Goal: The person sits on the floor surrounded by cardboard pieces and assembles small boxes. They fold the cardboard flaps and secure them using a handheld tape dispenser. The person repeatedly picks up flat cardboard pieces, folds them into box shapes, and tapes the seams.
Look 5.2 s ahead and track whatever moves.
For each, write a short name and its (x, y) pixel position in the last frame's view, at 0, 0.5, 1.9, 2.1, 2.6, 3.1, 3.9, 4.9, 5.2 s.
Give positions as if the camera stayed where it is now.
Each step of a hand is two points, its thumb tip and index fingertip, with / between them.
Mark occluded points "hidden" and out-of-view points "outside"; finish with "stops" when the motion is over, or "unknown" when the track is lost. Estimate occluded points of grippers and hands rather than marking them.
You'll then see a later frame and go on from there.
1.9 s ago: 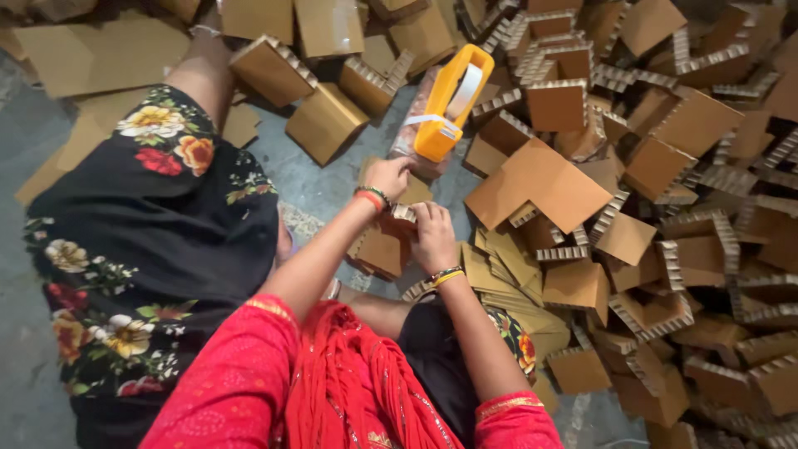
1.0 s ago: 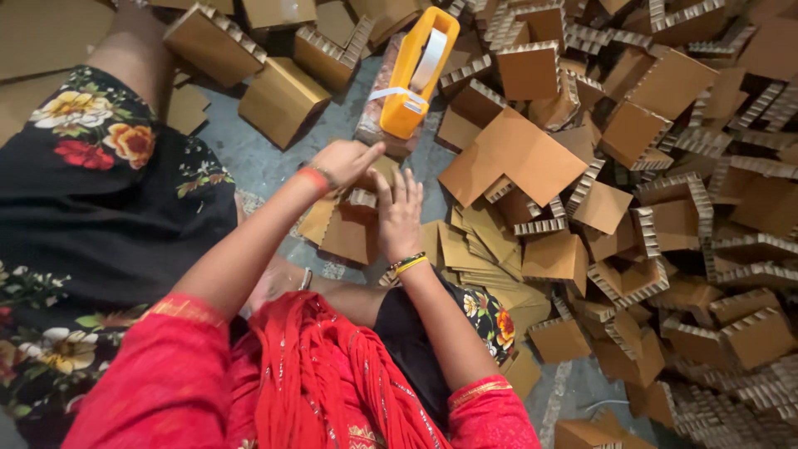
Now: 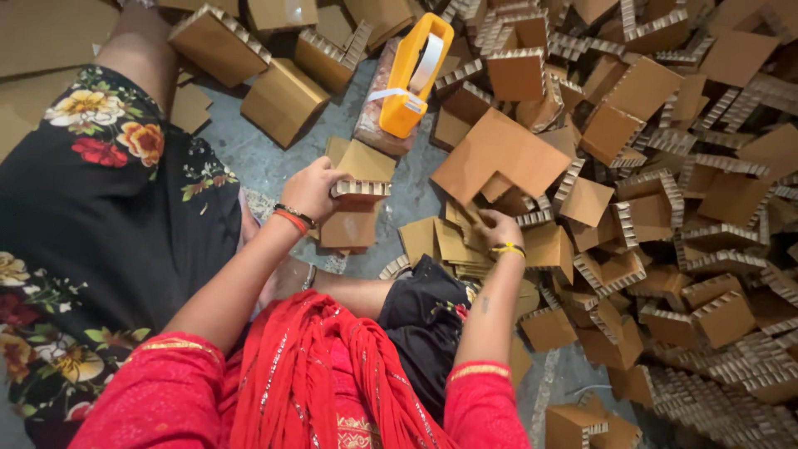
honeycomb cardboard corner piece: (353, 210) (344, 214) (350, 212) (354, 214) (363, 216) (372, 210) (382, 180) (385, 175) (394, 173)
flat brown cardboard sheet: (471, 221) (400, 188) (364, 228) (362, 231) (348, 240) (357, 236) hidden hidden hidden
left hand: (341, 197)/(349, 183) (335, 199)/(343, 181) (342, 200)/(351, 189) (335, 206)/(355, 188) (357, 238)/(358, 196) (364, 197)/(365, 188) (369, 172)/(368, 166) (376, 187)/(372, 168) (389, 149)/(386, 153)
right hand: (476, 228)/(484, 210) (415, 203)/(415, 186) (371, 240)/(397, 194) (367, 238)/(376, 197) (355, 221)/(379, 185) (358, 212)/(373, 185) (359, 185)/(383, 165) (443, 131)/(445, 120) (432, 109)/(430, 129)

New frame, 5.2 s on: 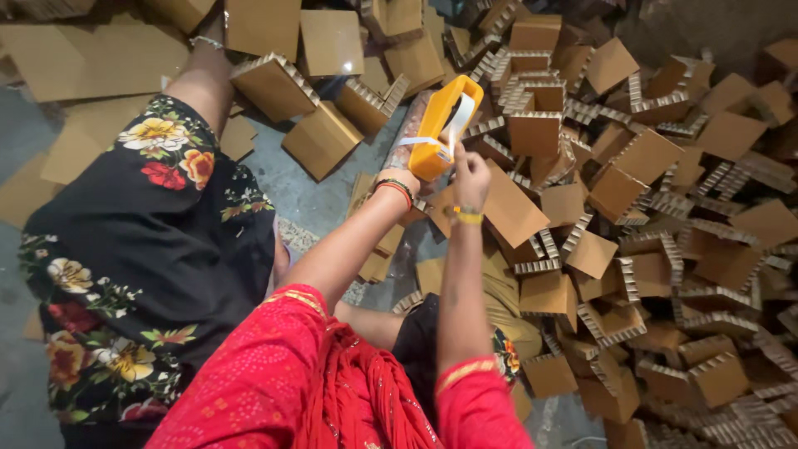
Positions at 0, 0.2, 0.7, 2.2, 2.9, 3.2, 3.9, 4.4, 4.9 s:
honeycomb cardboard corner piece: (414, 206) (411, 210) (409, 211) (389, 241) (393, 238) (391, 236) (391, 233) (395, 232) (396, 240)
left hand: (412, 184)/(408, 187) (409, 191)/(406, 188) (408, 199)/(404, 190) (392, 244)/(396, 213) (387, 229)/(396, 206) (383, 224)/(393, 204) (379, 217)/(392, 200) (384, 219)/(395, 205) (396, 237)/(401, 213)
right hand: (460, 151)/(455, 169) (430, 215)/(421, 230) (427, 197)/(429, 187) (448, 202)/(447, 189) (500, 218)/(491, 217) (497, 233)/(509, 200) (477, 222)/(488, 213) (461, 201)/(466, 200) (438, 180)/(446, 162)

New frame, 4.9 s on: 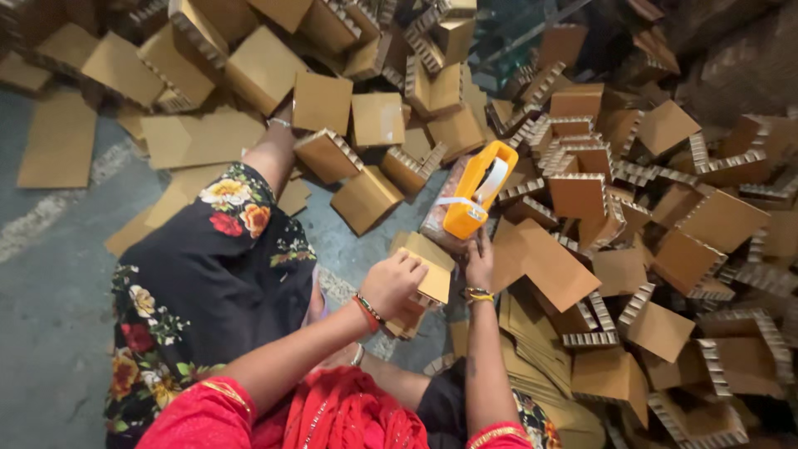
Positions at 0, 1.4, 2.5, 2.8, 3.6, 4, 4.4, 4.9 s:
honeycomb cardboard corner piece: (418, 297) (443, 263) (453, 258) (442, 285) (429, 249) (432, 270) (443, 270) (445, 267)
left hand: (418, 294)/(422, 271) (439, 242)/(435, 243) (452, 234)/(448, 237) (439, 269)/(444, 260) (412, 278)/(400, 247) (435, 277)/(444, 250) (438, 262)/(439, 260) (451, 250)/(456, 248)
right hand: (471, 241)/(479, 223) (484, 206)/(479, 211) (463, 235)/(462, 241) (458, 265)/(456, 267) (447, 267)/(463, 261) (436, 274)/(443, 254) (505, 229)/(500, 225) (462, 270)/(453, 282)

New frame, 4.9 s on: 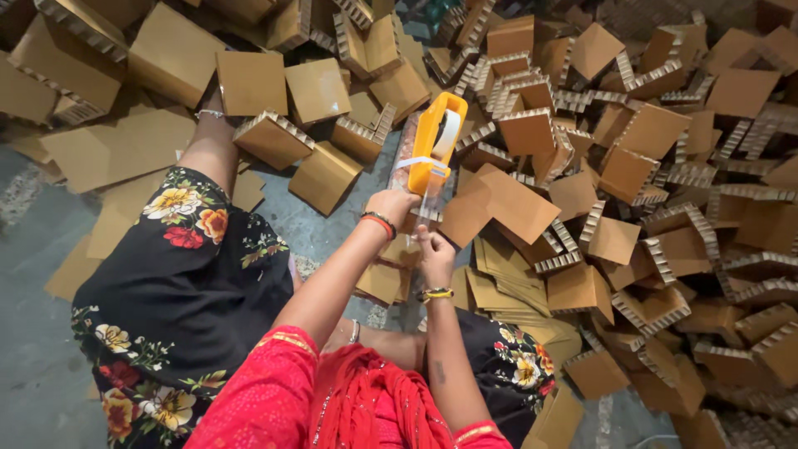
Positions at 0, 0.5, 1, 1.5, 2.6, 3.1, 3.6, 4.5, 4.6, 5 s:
honeycomb cardboard corner piece: (407, 227) (414, 223) (411, 231) (408, 257) (416, 220) (416, 213) (415, 220) (330, 138) (238, 58) hidden
creased tan cardboard sheet: hidden hidden hidden (414, 246) hidden hidden hidden (335, 131) (253, 59) hidden
honeycomb cardboard corner piece: (556, 253) (556, 253) (556, 253) (556, 253) (556, 253) (556, 253) (556, 253) (556, 253) (556, 253) (550, 274)
left hand: (409, 209)/(414, 206) (408, 212)/(410, 207) (408, 214)/(411, 207) (395, 267)/(407, 256) (402, 216)/(409, 197) (402, 209)/(405, 190) (403, 217)/(405, 197) (297, 163)/(287, 136) (215, 129)/(149, 102) (333, 256)/(328, 242)
right hand: (424, 226)/(417, 240) (419, 212)/(423, 201) (427, 196)/(426, 199) (420, 234)/(420, 225) (439, 153)/(438, 164) (413, 227)/(410, 244) (428, 186)/(421, 189) (451, 222)/(450, 217) (509, 213)/(510, 211) (567, 249)/(579, 246)

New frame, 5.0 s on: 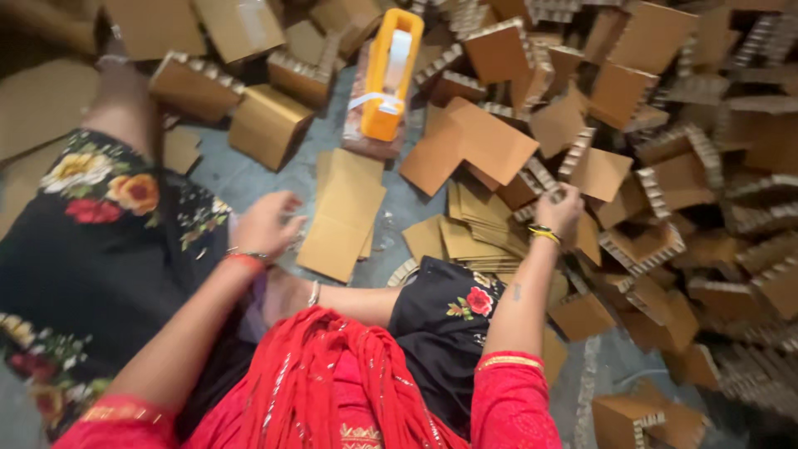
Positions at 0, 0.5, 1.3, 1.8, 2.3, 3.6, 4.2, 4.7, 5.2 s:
honeycomb cardboard corner piece: (534, 217) (369, 203) (322, 263) (326, 256) (335, 230) (334, 231) (333, 232) (336, 262) (332, 224)
creased tan cardboard sheet: (340, 228) (335, 247) (335, 208) (323, 218) (322, 197) (324, 196) (324, 195) hidden hidden
flat brown cardboard sheet: hidden hidden hidden hidden hidden (462, 201) (414, 193) (351, 221) (340, 254)
left hand: (301, 221)/(294, 206) (327, 239)/(307, 251) (329, 200)/(324, 189) (334, 256)/(339, 220) (337, 227)/(333, 204) (330, 228)/(331, 202) (332, 227)/(333, 202) (335, 201)/(327, 201) (339, 223)/(351, 203)
right hand: (552, 188)/(564, 183) (400, 209)/(405, 186) (361, 244)/(349, 229) (350, 242)/(343, 203) (472, 211)/(482, 202) (498, 182)/(503, 174) (466, 170)/(464, 171) (371, 218)/(381, 188) (350, 243)/(344, 220)

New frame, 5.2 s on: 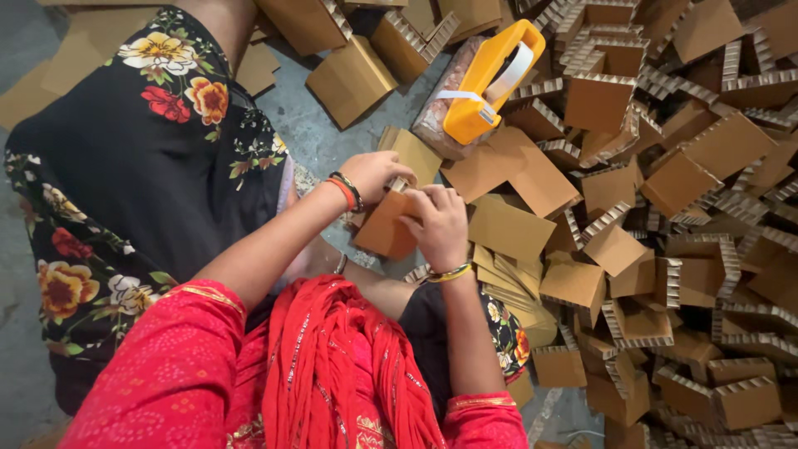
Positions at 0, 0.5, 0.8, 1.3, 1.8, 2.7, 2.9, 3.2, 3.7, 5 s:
honeycomb cardboard corner piece: (397, 193) (396, 200) (406, 202) (425, 174) (439, 163) (443, 166) (445, 163) (445, 164) (435, 197) (427, 176)
left hand: (389, 195)/(410, 181) (385, 203)/(410, 186) (394, 186)/(412, 181) (425, 175)/(421, 167) (438, 145)/(438, 148) (441, 150)/(438, 151) (440, 148)/(442, 146) (440, 146)/(440, 145) (433, 192)/(437, 183) (422, 159)/(427, 160)
right hand: (403, 218)/(410, 195) (398, 205)/(403, 196) (424, 206)/(432, 179) (449, 160)/(459, 149) (484, 145)/(474, 164) (465, 133)/(466, 137) (467, 135)/(466, 142) (463, 135)/(464, 140) (449, 186)/(460, 170) (490, 152)/(488, 147)

